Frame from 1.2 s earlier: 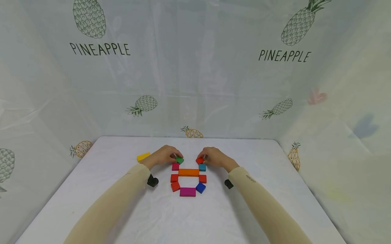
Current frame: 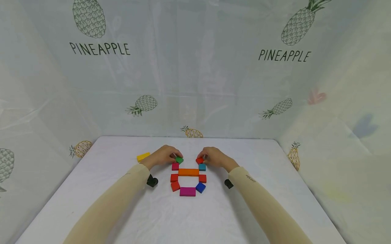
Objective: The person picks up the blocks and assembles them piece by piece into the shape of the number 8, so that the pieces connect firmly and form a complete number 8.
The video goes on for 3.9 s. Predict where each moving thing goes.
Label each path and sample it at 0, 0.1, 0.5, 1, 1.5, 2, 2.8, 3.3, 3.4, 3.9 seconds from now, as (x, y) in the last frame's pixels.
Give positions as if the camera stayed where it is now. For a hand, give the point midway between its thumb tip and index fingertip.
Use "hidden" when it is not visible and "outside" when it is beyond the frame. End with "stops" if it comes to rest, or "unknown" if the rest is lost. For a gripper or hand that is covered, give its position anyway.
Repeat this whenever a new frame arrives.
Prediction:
left hand: (180, 162) (180, 162) (179, 162) (180, 162) (178, 160) (167, 157) (147, 156) stops

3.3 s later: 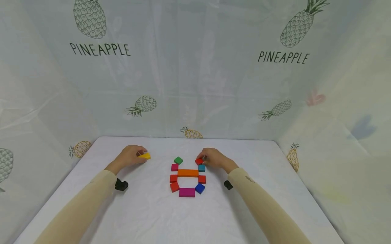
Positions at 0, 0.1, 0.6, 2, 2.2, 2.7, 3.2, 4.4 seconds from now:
yellow rectangular block: (144, 157) (144, 156) (145, 156) (177, 148) (182, 148) (188, 152) (190, 156) (190, 158)
left hand: (145, 158) (145, 158) (145, 159) (179, 150) (185, 151) (191, 155) (193, 158) (192, 160)

